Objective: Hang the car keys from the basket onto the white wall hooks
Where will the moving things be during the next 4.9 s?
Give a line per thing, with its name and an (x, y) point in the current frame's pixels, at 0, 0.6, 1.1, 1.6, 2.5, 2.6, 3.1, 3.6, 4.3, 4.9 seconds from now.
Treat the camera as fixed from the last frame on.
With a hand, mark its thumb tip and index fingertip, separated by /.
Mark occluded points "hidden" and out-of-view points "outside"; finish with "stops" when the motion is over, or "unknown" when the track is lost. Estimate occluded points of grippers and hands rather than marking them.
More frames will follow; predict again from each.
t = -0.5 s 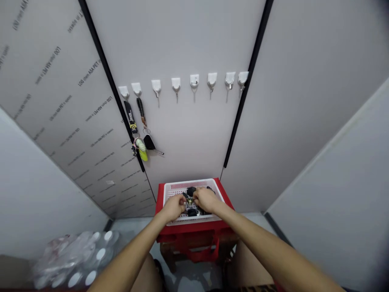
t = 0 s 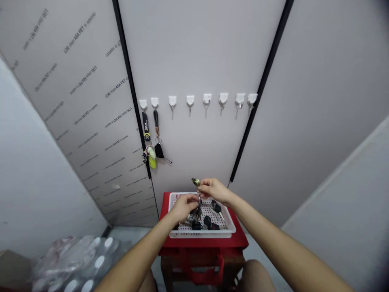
bunch of brass and silver keys: (198, 203) (187, 184) (178, 145) (173, 128) stops
black keys on silver clip: hidden hidden hidden hidden hidden hidden hidden (196, 200) (185, 186) (182, 180)
left hand: (198, 205)/(201, 203) (188, 172)/(188, 173) (173, 122)/(174, 126) (169, 130)/(169, 129) (182, 212)/(186, 207) (184, 211)/(187, 206) (183, 207)/(184, 209) (189, 205)/(196, 197) (190, 187)/(188, 186) (184, 171)/(180, 175)
right hand: (197, 188)/(199, 191) (200, 167)/(203, 171) (178, 127)/(178, 134) (172, 112)/(171, 118) (199, 217)/(196, 217) (196, 219)/(195, 220) (198, 221)/(198, 221) (199, 188)/(201, 192) (191, 186)/(189, 188) (189, 177)/(189, 177)

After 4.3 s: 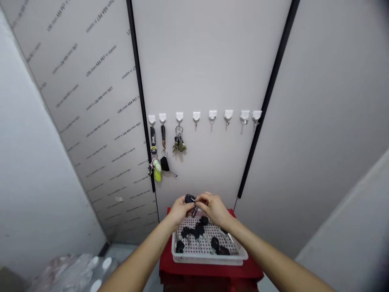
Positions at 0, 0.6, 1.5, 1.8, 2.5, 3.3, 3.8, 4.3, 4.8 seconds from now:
black keys on silver clip: (191, 202) (189, 196) (195, 143) (197, 142) (196, 145) stops
small bunch of black-headed keys: hidden hidden hidden hidden (200, 229) (201, 229) (208, 166) (215, 120) (213, 128)
left hand: (197, 204)/(195, 203) (191, 187)/(187, 191) (194, 133)/(197, 137) unknown
right hand: (198, 203)/(196, 205) (196, 194)/(196, 193) (196, 125)/(197, 125) (197, 123)/(195, 124) (200, 211)/(196, 210) (205, 222)/(203, 225) (212, 157)/(209, 162) (220, 112)/(216, 114) (218, 121)/(215, 123)

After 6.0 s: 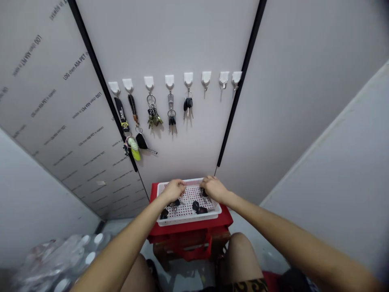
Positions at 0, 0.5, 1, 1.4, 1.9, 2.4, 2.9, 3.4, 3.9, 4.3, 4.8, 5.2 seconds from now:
black keys with metal clasp: (204, 192) (201, 191) (197, 149) (209, 100) (203, 109) stops
black-headed car keys on ring: (199, 208) (199, 208) (199, 208) (199, 208) (199, 208) (197, 207) (193, 193) (214, 128) (222, 100) (220, 105) stops
left hand: (185, 186)/(187, 185) (188, 192)/(188, 188) (201, 151)/(203, 153) (210, 106)/(207, 102) (203, 117)/(198, 111) (182, 195)/(184, 193) (190, 198)/(190, 184) (211, 137)/(209, 136) (220, 109)/(220, 103) (201, 139)/(203, 132) (163, 190)/(166, 187) (162, 194)/(165, 189)
right hand: (204, 189)/(202, 190) (201, 185)/(199, 187) (202, 140)/(202, 141) (214, 85)/(211, 88) (211, 92)/(208, 96) (196, 204)/(197, 205) (194, 188)/(193, 192) (215, 117)/(215, 123) (227, 85)/(224, 93) (227, 90)/(224, 97) (178, 194)/(175, 193) (173, 193)/(172, 197)

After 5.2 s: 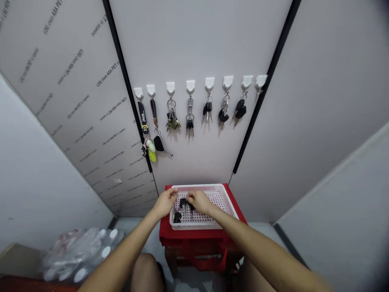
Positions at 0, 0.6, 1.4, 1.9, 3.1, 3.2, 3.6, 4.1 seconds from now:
lanyard keychain with neon green tag: (148, 144) (148, 144) (148, 144) (148, 144) (148, 144) (148, 144) (148, 144) (149, 123)
bunch of black and silver keys: (186, 204) (252, 128) (260, 102) stops
left hand: (177, 196)/(180, 192) (238, 137)/(238, 130) (240, 136)/(243, 130) (199, 131)/(189, 119) (163, 138)/(151, 125) (156, 137)/(143, 127) (156, 128)/(137, 118) (154, 128)/(149, 125)
right hand: (188, 197)/(187, 201) (253, 120)/(250, 124) (265, 92)/(263, 98) (221, 134)/(221, 118) unknown

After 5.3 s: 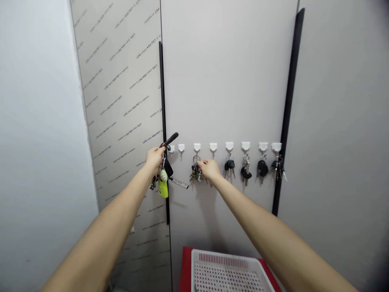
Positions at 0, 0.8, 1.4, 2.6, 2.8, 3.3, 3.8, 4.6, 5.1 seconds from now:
lanyard keychain with neon green tag: (162, 174) (166, 187) (200, 242) (219, 287) (218, 285) (215, 270) stops
black car key with leather strap: (168, 167) (174, 179) (207, 230) (234, 290) outside stops
bunch of brass and silver keys: (196, 171) (198, 166) (215, 220) (249, 288) stops
black keys on silver clip: (205, 175) (207, 169) (231, 220) hidden hidden hidden hidden hidden hidden
small bunch of black-headed keys: (229, 165) (229, 165) (229, 165) (229, 165) (229, 165) (230, 166) (234, 161) (236, 147) (246, 192)
black keys with metal clasp: (246, 171) (246, 171) (246, 171) (246, 171) (246, 171) (243, 169) (258, 154) (257, 171) (266, 173)
left hand: (166, 149)/(163, 152) (171, 151)/(172, 158) (199, 198)/(200, 206) (230, 262)/(229, 253) (230, 261)/(228, 248) (235, 171)/(221, 166) (233, 160)/(234, 162) (236, 141)/(237, 144) (248, 185)/(249, 188)
right hand: (198, 162)/(197, 165) (199, 153)/(198, 157) (214, 203)/(216, 210) (249, 258)/(247, 267) (256, 210)/(252, 208) (247, 166)/(246, 169) (267, 149)/(259, 151) (266, 165)/(264, 166) (271, 168)/(267, 172)

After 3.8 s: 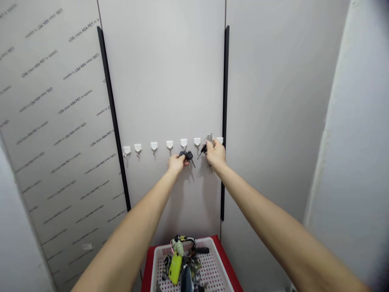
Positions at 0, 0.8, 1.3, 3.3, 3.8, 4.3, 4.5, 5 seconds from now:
small bunch of black-headed keys: (187, 157) (187, 144) (194, 183) hidden hidden hidden hidden hidden
black keys with metal clasp: (205, 148) (207, 163) (212, 164) hidden hidden hidden hidden hidden
bunch of black and silver keys: (221, 157) (221, 157) hidden (188, 238) hidden hidden hidden hidden
left hand: (184, 156)/(185, 157) (184, 138)/(185, 141) (193, 177)/(194, 180) unknown
right hand: (208, 144)/(204, 146) (210, 157)/(210, 158) (211, 160)/(210, 163) (193, 232)/(193, 236) unknown

